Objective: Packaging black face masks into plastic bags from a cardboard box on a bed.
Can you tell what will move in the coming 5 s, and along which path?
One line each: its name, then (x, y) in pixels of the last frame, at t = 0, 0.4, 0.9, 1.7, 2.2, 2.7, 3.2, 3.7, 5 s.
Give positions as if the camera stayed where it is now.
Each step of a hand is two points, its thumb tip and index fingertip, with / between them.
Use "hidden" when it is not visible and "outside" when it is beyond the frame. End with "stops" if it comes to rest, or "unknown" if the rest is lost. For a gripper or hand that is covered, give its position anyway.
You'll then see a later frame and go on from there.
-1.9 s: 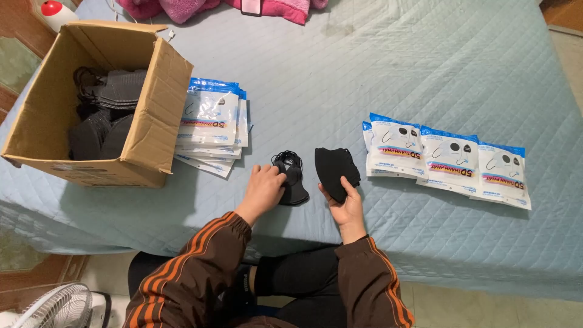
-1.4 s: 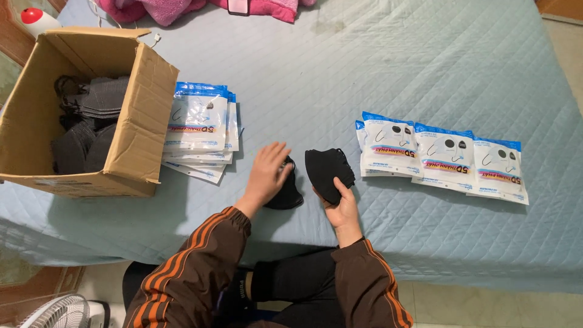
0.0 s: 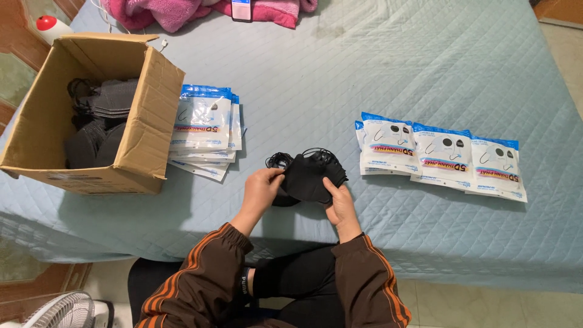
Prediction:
stack of black face masks: (322, 176) (334, 170) (325, 173) (298, 192) (299, 191) (301, 192) (303, 192) (302, 194) (297, 194)
black face mask: (305, 179) (281, 181) (281, 185) (273, 178) stops
left hand: (283, 178)/(284, 174) (261, 183)/(262, 176) (262, 190)/(257, 181) (278, 204)/(268, 169) (278, 206)/(269, 169) (279, 208)/(269, 170) (280, 207)/(268, 169) (279, 209)/(269, 170) (275, 210)/(269, 172)
right hand: (325, 180)/(324, 172) (340, 173)/(339, 171) (332, 175)/(330, 170) (308, 192)/(305, 188) (309, 190)/(307, 187) (310, 191)/(309, 187) (311, 190)/(309, 188) (311, 191)/(309, 189) (306, 193)/(304, 190)

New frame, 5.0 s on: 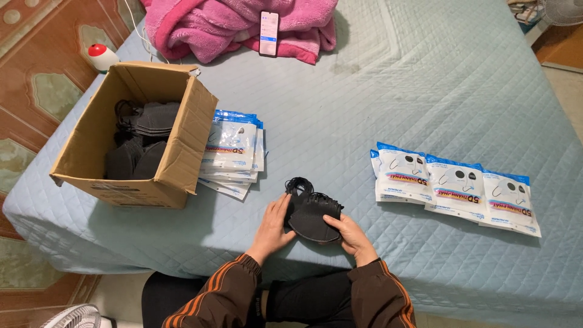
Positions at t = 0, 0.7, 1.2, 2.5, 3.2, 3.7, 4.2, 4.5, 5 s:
stack of black face masks: (315, 218) (314, 218) (316, 217) (322, 207) (345, 195) (339, 197) (320, 210) (313, 216) (314, 216)
black face mask: hidden hidden hidden (318, 208) (299, 201) (296, 207) (289, 206) stops
left hand: (293, 232)/(290, 195) (296, 231)/(290, 194) (297, 231)/(290, 194) (300, 215)/(293, 199) (277, 205)/(278, 198) (275, 212)/(274, 203) (295, 232)/(281, 194) stops
right hand: (323, 217)/(322, 214) (324, 217)/(321, 213) (324, 216)/(322, 214) (328, 210)/(327, 203) (350, 199)/(349, 196) (345, 201)/(345, 196) (329, 212)/(326, 208) (322, 217)/(320, 213) (322, 217)/(320, 213)

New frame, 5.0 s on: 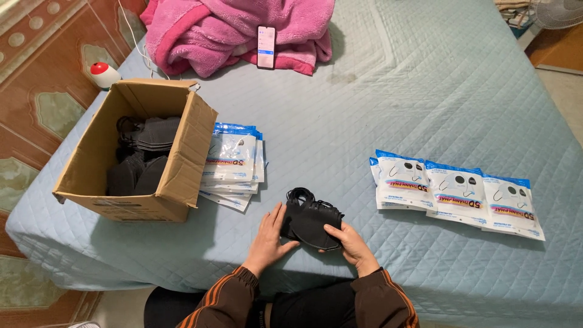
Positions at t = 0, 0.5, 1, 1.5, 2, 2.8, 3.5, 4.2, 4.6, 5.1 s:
stack of black face masks: (316, 226) (314, 228) (315, 228) (317, 226) (317, 226) (324, 215) (323, 219) (347, 208) (345, 208) (342, 209)
black face mask: hidden hidden hidden hidden hidden hidden (333, 223) (308, 211) (310, 216) (321, 212)
left hand: (300, 242)/(285, 204) (295, 241)/(286, 204) (295, 241)/(287, 204) (297, 242)/(287, 204) (298, 241)/(287, 204) (297, 233)/(280, 201) (293, 222)/(293, 215) (274, 218)/(276, 211) (277, 223)/(279, 214) (301, 229)/(296, 201)
right hand: (324, 226)/(322, 222) (321, 228)/(320, 226) (322, 228)/(321, 227) (323, 226)/(323, 224) (324, 225)/(324, 224) (333, 218)/(330, 210) (327, 221)/(327, 215) (351, 208)/(352, 205) stops

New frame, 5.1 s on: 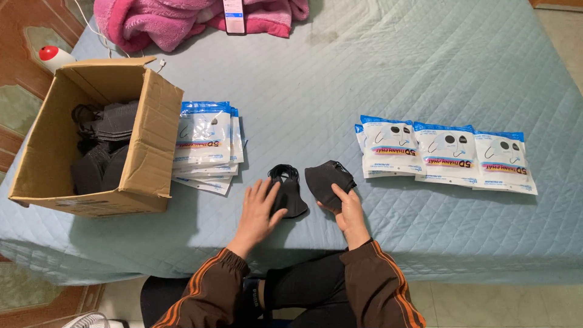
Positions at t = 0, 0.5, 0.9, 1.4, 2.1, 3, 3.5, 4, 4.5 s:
stack of black face masks: (329, 184) (321, 186) (317, 188) (316, 189) (306, 193) (324, 183) stops
black face mask: hidden hidden hidden hidden (307, 200) (283, 186) (282, 196) stops
left hand: (286, 209)/(279, 181) (298, 219)/(296, 193) (289, 221)/(267, 179) (288, 220)/(264, 178) (288, 203)/(279, 185) (259, 187)/(259, 179) (259, 202)/(260, 193) (259, 204)/(259, 195) (284, 223)/(264, 176)
right hand: (334, 185)/(336, 180) (329, 187)/(328, 183) (323, 188)/(323, 185) (323, 189)/(319, 183) (313, 197)/(310, 188) (328, 185)/(328, 182) stops

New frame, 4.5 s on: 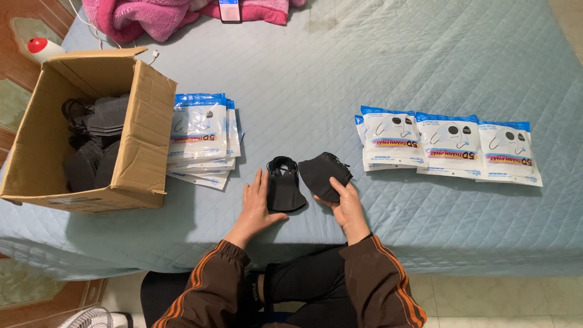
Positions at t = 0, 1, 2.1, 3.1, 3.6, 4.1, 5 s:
stack of black face masks: (324, 176) (308, 184) (328, 175) stops
black face mask: hidden (305, 186) (292, 186) (285, 188) stops
left hand: (287, 216)/(266, 168) (292, 195)/(283, 170) (268, 189)/(268, 184) (263, 196)/(263, 189) (266, 195)/(263, 185) (290, 214)/(272, 175) (285, 209)/(277, 179)
right hand: (333, 179)/(332, 173) (318, 186)/(312, 179) (334, 173)/(333, 170) (346, 172)/(344, 170) stops

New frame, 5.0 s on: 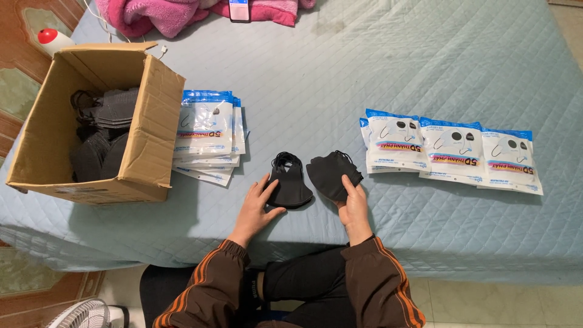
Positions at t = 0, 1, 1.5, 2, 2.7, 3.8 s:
stack of black face masks: (332, 176) (332, 176) (332, 176) (332, 177) (313, 183) (337, 176)
black face mask: hidden hidden hidden hidden (309, 185) (288, 186)
left hand: (286, 209)/(279, 179) (285, 209)/(274, 176) (285, 208)/(281, 183) (285, 208)/(282, 184) (295, 198)/(285, 177) (266, 195)/(266, 184)
right hand: (346, 175)/(345, 172) (345, 175)/(344, 174) (344, 175)/(343, 173) (344, 175)/(344, 173) (323, 185)/(324, 175) (346, 174)/(345, 174)

